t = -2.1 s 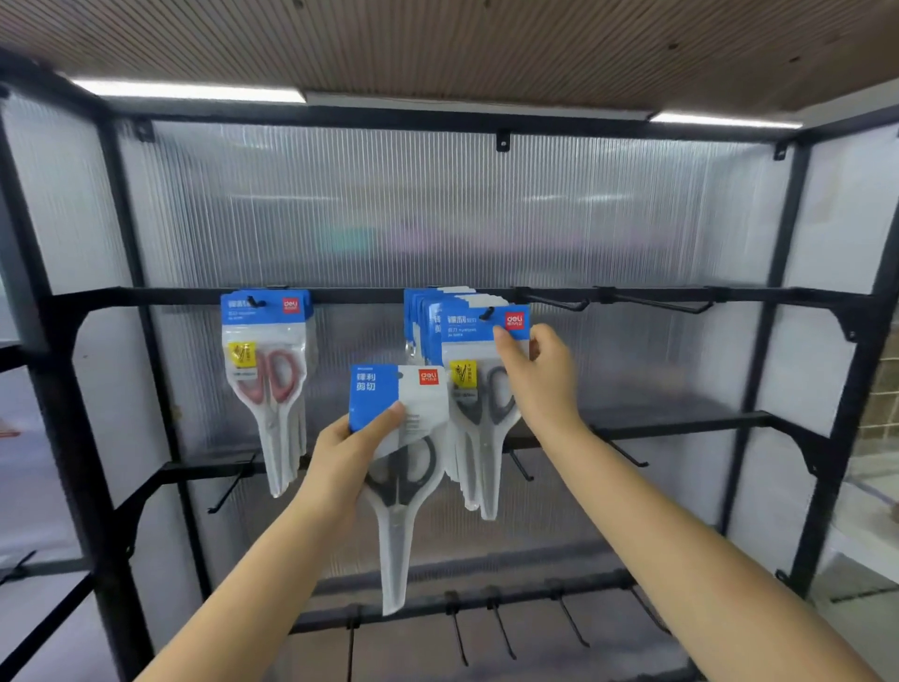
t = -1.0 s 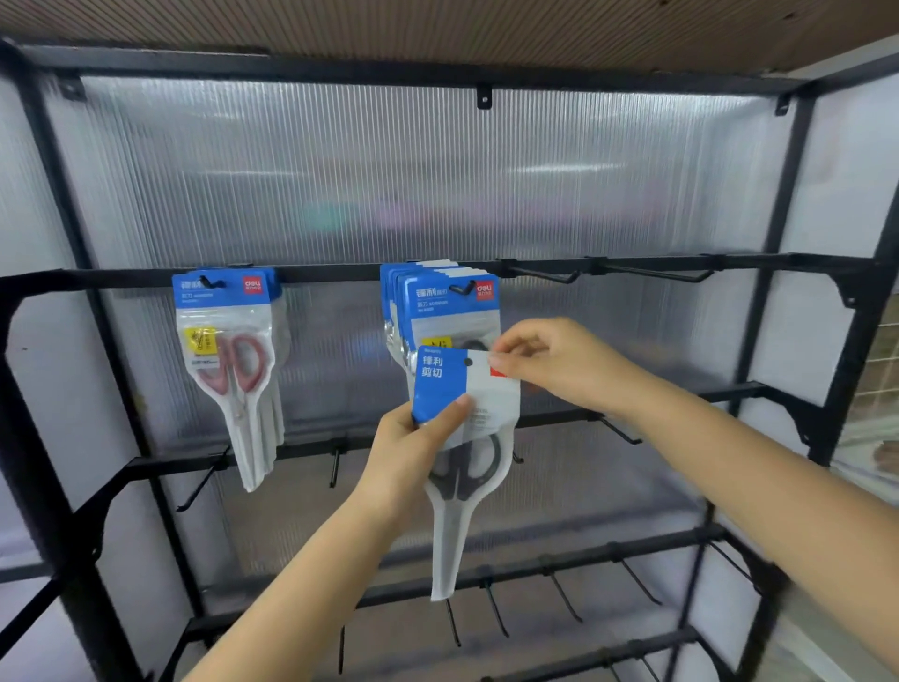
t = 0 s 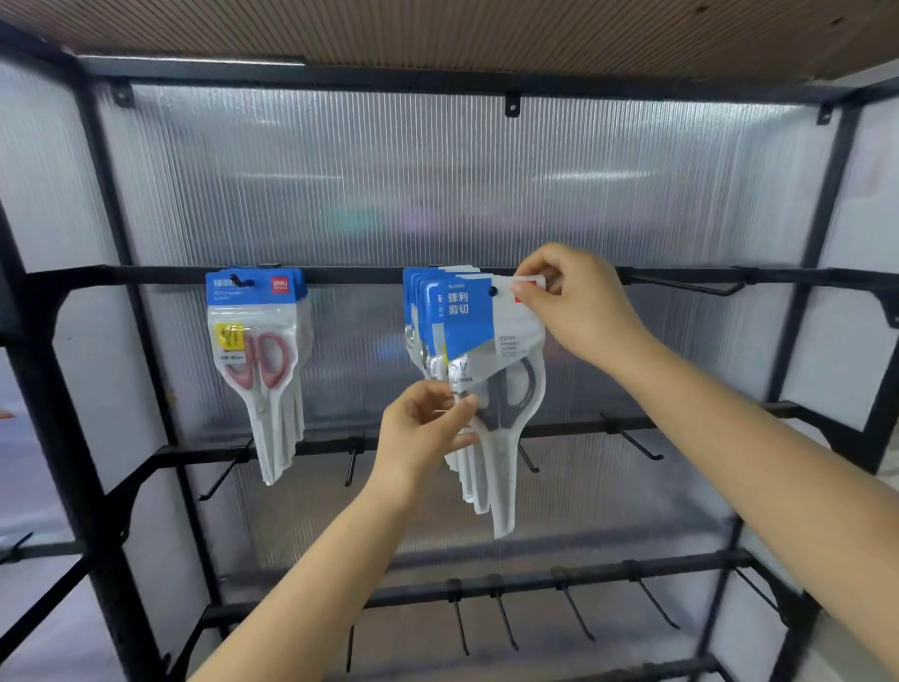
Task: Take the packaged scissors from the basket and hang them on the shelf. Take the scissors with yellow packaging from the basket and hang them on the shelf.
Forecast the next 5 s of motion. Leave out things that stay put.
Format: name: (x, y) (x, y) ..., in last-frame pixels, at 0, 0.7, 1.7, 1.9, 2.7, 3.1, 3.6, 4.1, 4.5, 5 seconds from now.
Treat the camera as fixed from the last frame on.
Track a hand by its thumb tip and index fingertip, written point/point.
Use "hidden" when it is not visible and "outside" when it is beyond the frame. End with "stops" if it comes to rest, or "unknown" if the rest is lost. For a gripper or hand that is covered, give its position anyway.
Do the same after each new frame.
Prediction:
gray scissors in blue and white pack: (496, 381) (479, 372) stops
left hand: (473, 399)/(470, 397) (461, 386)/(449, 389) (632, 479)/(608, 433) (810, 666)/(763, 603) outside outside outside outside outside outside
right hand: (514, 278)/(512, 282) (496, 296)/(498, 278) (688, 449)/(692, 398) (897, 649)/(896, 586) outside outside outside outside outside outside

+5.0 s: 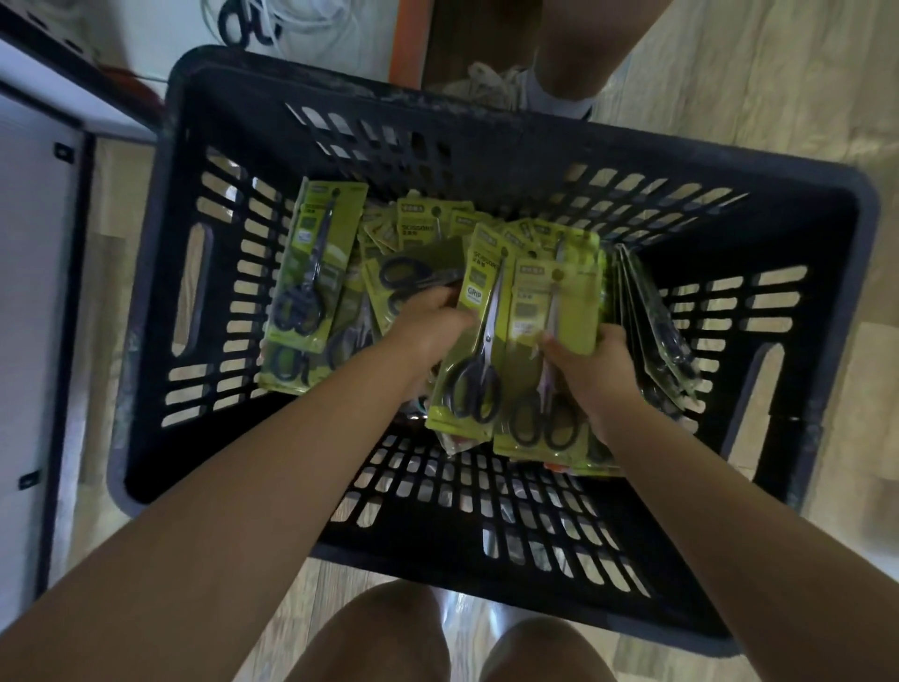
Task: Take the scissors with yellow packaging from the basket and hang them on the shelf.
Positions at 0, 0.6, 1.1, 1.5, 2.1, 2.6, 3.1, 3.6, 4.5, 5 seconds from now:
left hand: (477, 311)/(480, 294) (114, 260)/(162, 273) unknown
right hand: (542, 332)/(580, 327) (437, 161)/(426, 205) unknown

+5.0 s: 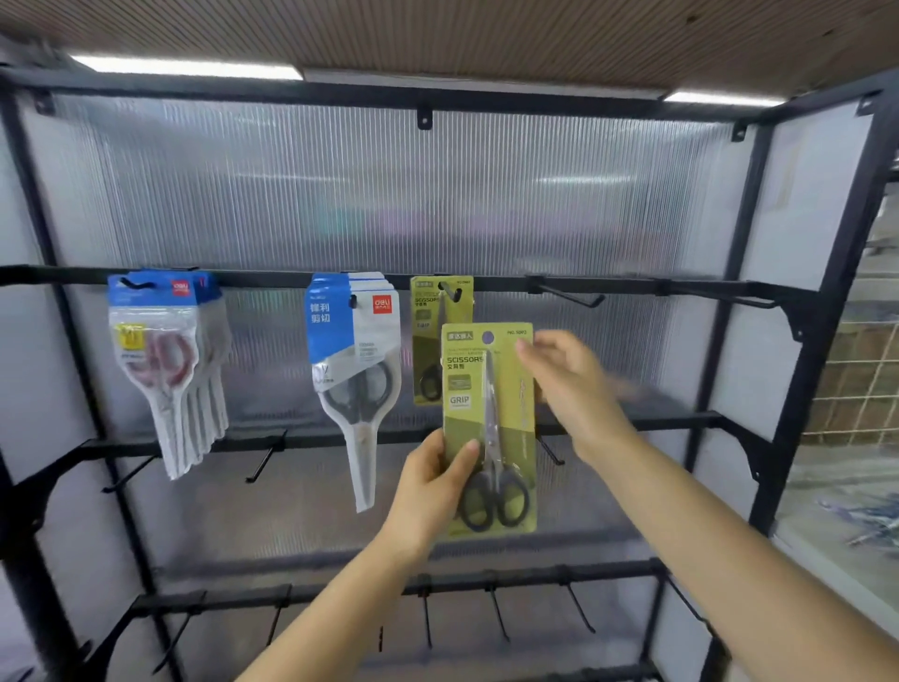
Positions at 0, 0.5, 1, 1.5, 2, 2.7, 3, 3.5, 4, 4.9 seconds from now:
scissors in yellow packaging: (489, 429) (474, 386) (465, 382) (451, 348) (443, 337) (437, 333) stops
left hand: (472, 441)/(482, 437) (450, 417)/(450, 419) (438, 416)/(441, 421) (428, 372)/(427, 382) (423, 358)/(407, 364) (545, 435)/(521, 403) outside/(798, 636) outside outside outside
right hand: (514, 337)/(516, 335) (484, 284)/(486, 288) (468, 285)/(469, 289) (484, 305)/(465, 270) (463, 308)/(459, 262) (619, 424)/(631, 367) outside outside outside outside

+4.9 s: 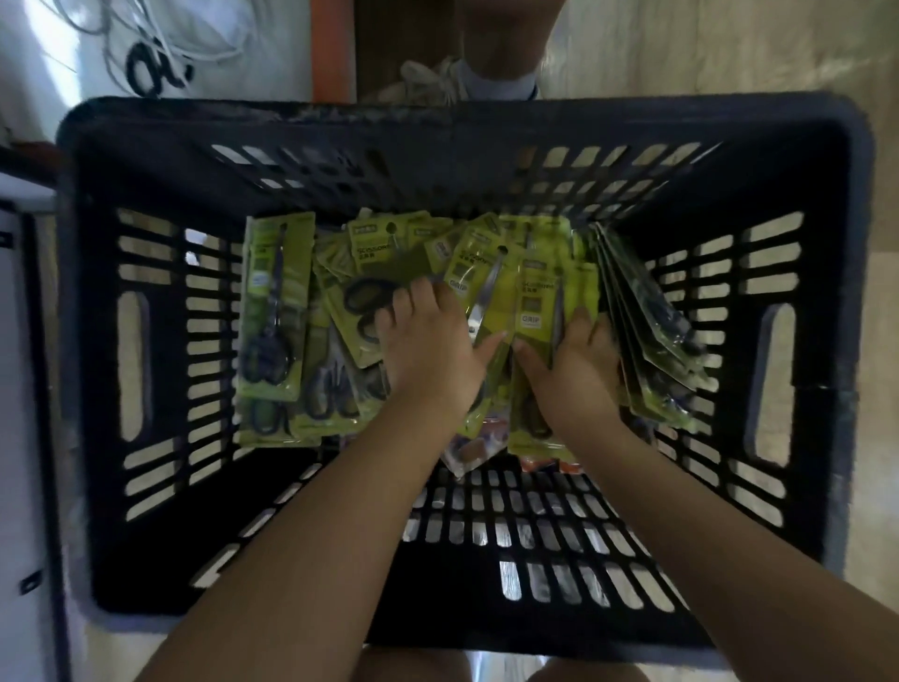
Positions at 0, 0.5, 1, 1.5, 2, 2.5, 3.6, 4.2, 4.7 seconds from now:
scissors in yellow packaging: (553, 352) (534, 401) (466, 355) hidden hidden hidden hidden hidden hidden
scissors in yellow packaging: (475, 312) (453, 346) (181, 427) hidden hidden hidden hidden hidden hidden
left hand: (500, 325)/(438, 288) (466, 330)/(443, 310) (76, 320)/(121, 326) unknown
right hand: (517, 338)/(581, 302) (529, 353)/(564, 347) (440, 171)/(462, 206) unknown

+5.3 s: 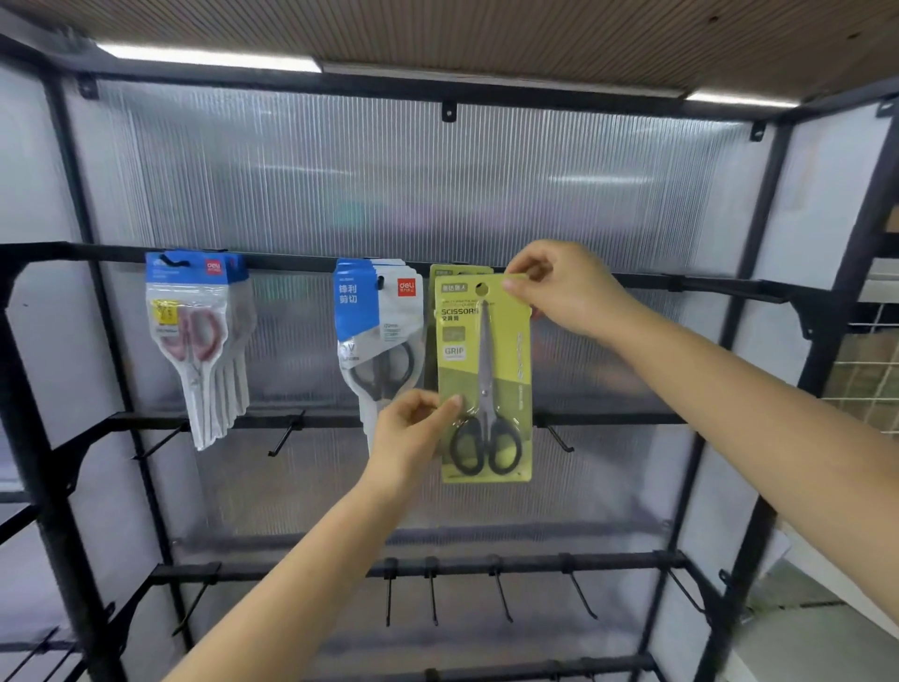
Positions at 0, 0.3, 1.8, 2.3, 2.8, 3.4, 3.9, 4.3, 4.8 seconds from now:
scissors in yellow packaging: (485, 378) (482, 367) (456, 331) stops
left hand: (459, 396)/(456, 413) (454, 382)/(453, 393) (436, 345)/(401, 338) (570, 398)/(547, 373) outside outside outside outside outside
right hand: (500, 277)/(500, 276) (501, 269)/(500, 266) (488, 303)/(492, 257) (606, 375)/(612, 328) outside outside outside outside outside

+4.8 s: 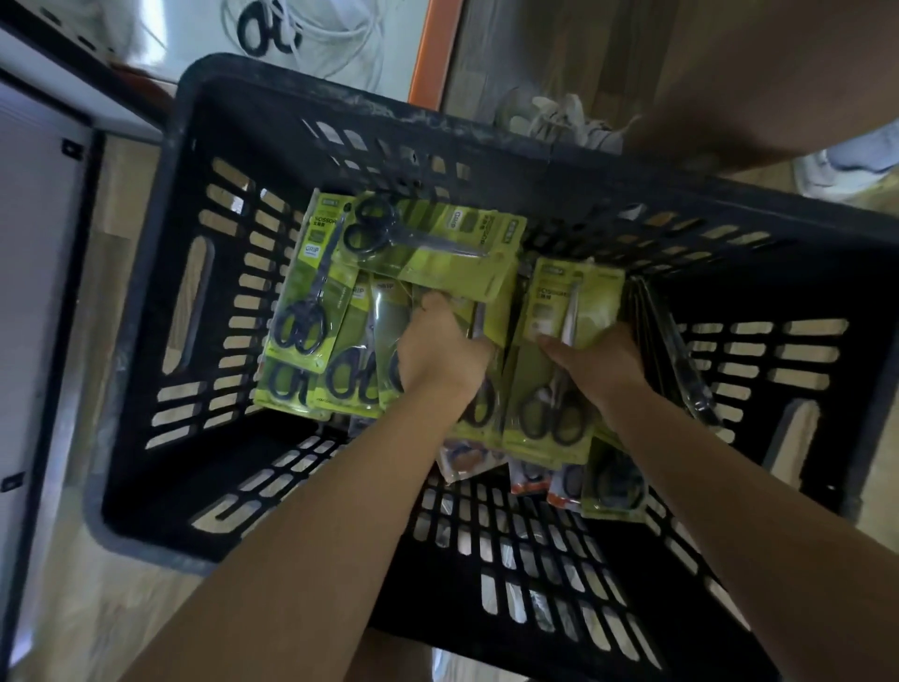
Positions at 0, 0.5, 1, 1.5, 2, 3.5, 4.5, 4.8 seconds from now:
scissors in yellow packaging: (565, 360) (582, 409) (583, 444) hidden hidden hidden hidden hidden
scissors in yellow packaging: (475, 359) (441, 424) (392, 497) hidden hidden hidden hidden hidden
left hand: (484, 331)/(447, 308) (464, 406)/(429, 371) (433, 444)/(419, 418) unknown
right hand: (540, 330)/(609, 318) (579, 393)/(621, 372) (596, 392)/(606, 387) unknown

